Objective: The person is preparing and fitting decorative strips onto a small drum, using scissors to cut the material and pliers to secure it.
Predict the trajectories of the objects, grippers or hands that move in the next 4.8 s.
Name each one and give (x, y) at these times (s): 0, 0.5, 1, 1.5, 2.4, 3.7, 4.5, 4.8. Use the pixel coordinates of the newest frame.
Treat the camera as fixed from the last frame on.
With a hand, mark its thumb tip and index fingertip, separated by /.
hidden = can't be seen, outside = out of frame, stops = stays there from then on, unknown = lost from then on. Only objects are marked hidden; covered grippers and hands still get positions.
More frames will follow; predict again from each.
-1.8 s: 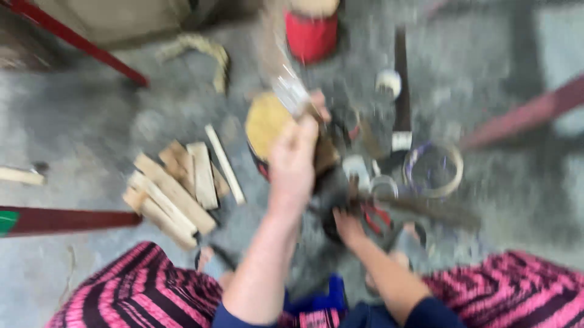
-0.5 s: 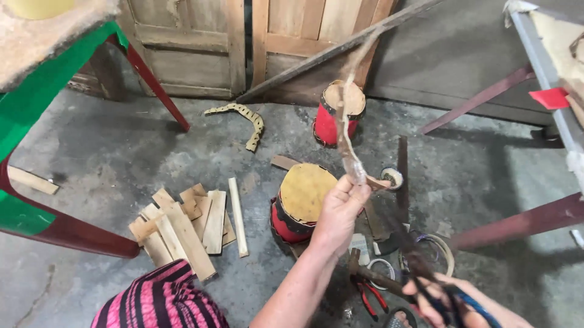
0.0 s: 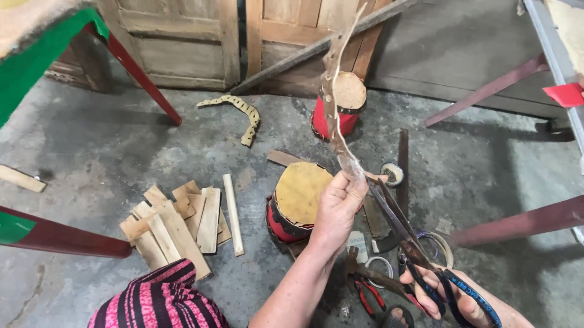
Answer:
brown perforated leather strip: (332, 105) (374, 120) (375, 121) (405, 123) (430, 159) (414, 176) (473, 208) (491, 219)
large scissors with blue-black handles: (422, 260) (429, 259) (433, 260) (426, 251) (463, 244) (478, 217) (541, 216) (553, 217)
piece of clear tape: (350, 168) (385, 185) (385, 192) (401, 201) (424, 218) (406, 215) (429, 249) (430, 251)
left hand: (365, 183)/(374, 177) (395, 202)/(401, 199) (398, 211)/(405, 202) (406, 219)/(413, 216) (425, 240)/(430, 232) (409, 229)/(420, 227) (417, 256)/(428, 245) (422, 257)/(438, 243)
right hand: (468, 302)/(408, 278) (484, 300)/(402, 276) (466, 288)/(406, 279) (467, 294)/(396, 266) (435, 256)/(446, 232) (435, 241)/(447, 223) (482, 230)/(496, 215) (488, 232)/(490, 213)

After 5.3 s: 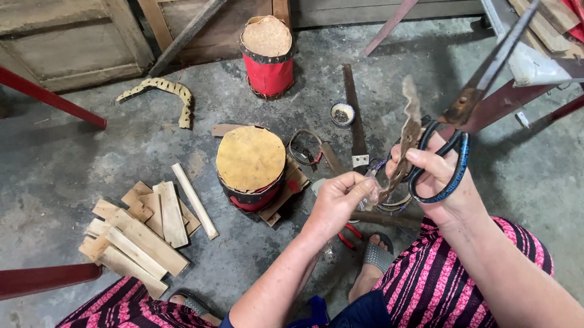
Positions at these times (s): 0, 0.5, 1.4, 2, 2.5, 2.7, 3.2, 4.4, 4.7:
brown perforated leather strip: (410, 141) (429, 144) (430, 147) (424, 139) (338, 145) (321, 147) (252, 142) (244, 139) (246, 138)
large scissors with blue-black handles: (461, 111) (488, 118) (492, 118) (494, 125) (500, 113) (403, 97) (291, 110) (276, 116) (277, 116)
piece of clear tape: (373, 191) (334, 194) (346, 255) (327, 253) (311, 251) stops
left hand: (370, 183)/(374, 194) (325, 195)/(334, 173) (343, 245)/(351, 246) (396, 212)/(392, 182) (281, 175)/(298, 161) (266, 173)/(281, 160) (216, 161)/(212, 145) (225, 164)/(220, 144) (227, 166)/(222, 146)
right hand: (415, 157)/(408, 139) (436, 158)/(425, 134) (436, 157)/(429, 132) (420, 158)/(425, 128) (435, 131)/(448, 109) (370, 136)/(373, 118) (289, 139)/(294, 121) (283, 139)/(287, 129) (285, 140)/(289, 132)

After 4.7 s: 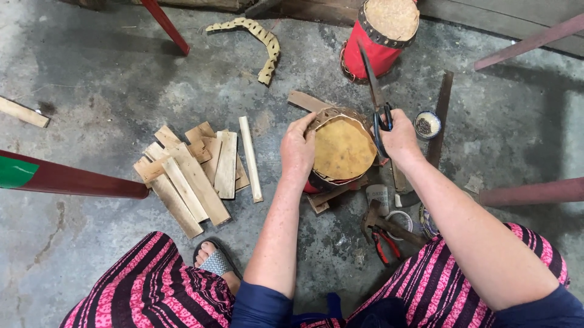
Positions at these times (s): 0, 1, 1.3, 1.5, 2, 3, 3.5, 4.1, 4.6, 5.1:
large scissors with blue-black handles: (378, 100) (385, 96) (385, 94) (395, 91) (408, 95) (391, 101) (383, 103) (381, 103) (379, 102) (376, 102)
left hand: (314, 135)/(317, 113) (300, 136)/(309, 108) (295, 135)/(294, 104) (296, 131)/(289, 100) (298, 130)/(288, 94) (302, 129)/(300, 111) (299, 133)/(311, 118) (300, 133)/(311, 118) (299, 132)/(308, 121) (306, 122)/(305, 122)
right hand: (375, 128)/(382, 121) (381, 124)/(390, 117) (383, 124)/(392, 112) (387, 121)/(399, 108) (399, 123)/(410, 108) (384, 131)/(392, 121) (375, 132)/(386, 125) stops

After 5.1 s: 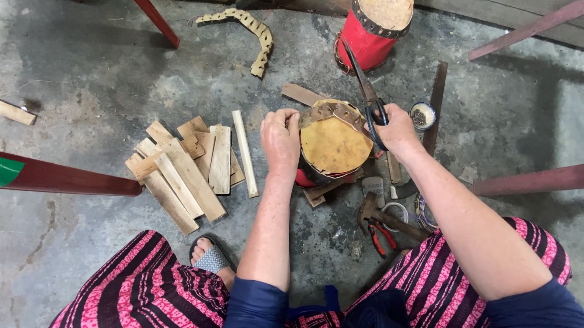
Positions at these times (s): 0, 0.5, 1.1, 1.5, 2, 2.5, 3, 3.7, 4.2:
brown perforated leather strip: (331, 109) (346, 98) (469, 129) (439, 131) (410, 125) (434, 144) (429, 145) (423, 144) (421, 144)
large scissors with blue-black handles: (369, 94) (396, 78) outside outside (446, 223) (466, 221) (466, 211) (467, 207) (466, 200)
left hand: (298, 116)/(297, 117) (301, 105)/(302, 97) (496, 183)/(488, 163) (470, 153)/(472, 140) (440, 138)/(439, 123) (466, 161)/(469, 149) (465, 162)/(467, 155) (456, 158)/(458, 153) (454, 157)/(455, 154)
right hand: (368, 124)/(375, 117) (386, 111)/(396, 102) (553, 165)/(579, 141) (576, 193)/(583, 177) (429, 247)/(426, 232) (458, 247)/(440, 226) (458, 230)/(441, 215) (462, 231)/(446, 213) (456, 227)/(447, 210)

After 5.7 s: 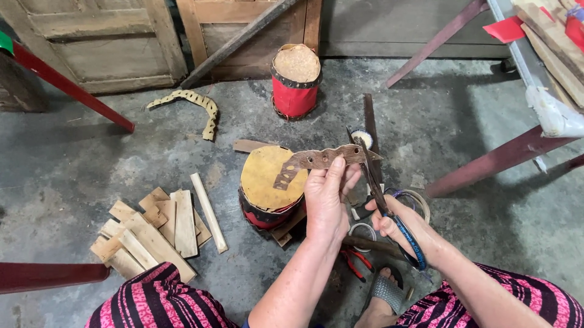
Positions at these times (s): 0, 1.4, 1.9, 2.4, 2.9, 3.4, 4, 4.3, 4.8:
right hand: (379, 213)/(368, 213) (384, 210)/(375, 217) (384, 211)/(377, 221) (387, 207)/(377, 217) (387, 209)/(372, 219) (385, 209)/(374, 219) (364, 226)/(366, 210) (375, 216)/(364, 219) (377, 229)/(357, 222)

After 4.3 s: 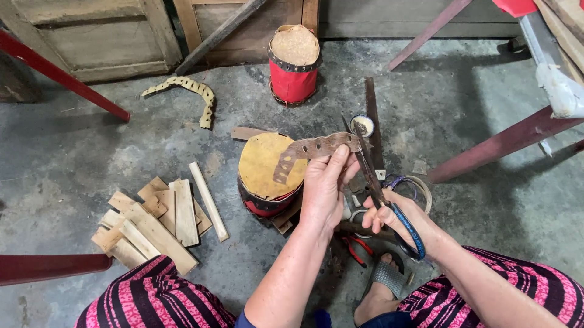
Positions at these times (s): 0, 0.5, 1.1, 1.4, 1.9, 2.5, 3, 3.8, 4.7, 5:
brown perforated leather strip: (312, 148) (312, 146) (314, 149) (317, 151) (318, 151) (317, 151) (312, 150) (318, 154) (317, 150) (296, 146)
large scissors with blue-black handles: (376, 190) (374, 194) (380, 190) (382, 190) (382, 189) (383, 190) (376, 187) (381, 188) (375, 188) (364, 185)
left hand: (343, 149)/(347, 150) (337, 147)/(342, 154) (344, 148)/(351, 152) (350, 149)/(355, 153) (355, 154)/(357, 151) (352, 153)/(357, 154) (342, 148)/(346, 153) (354, 154)/(359, 154) (342, 150)/(349, 158) (327, 136)/(333, 142)
right hand: (377, 205)/(366, 209) (379, 219)/(359, 212) (390, 207)/(368, 202) (387, 204)/(366, 203) (383, 206)/(366, 198) (382, 204)/(370, 203) (380, 202)/(367, 212) (387, 200)/(368, 208) (378, 206)/(361, 204) (366, 208)/(359, 195)

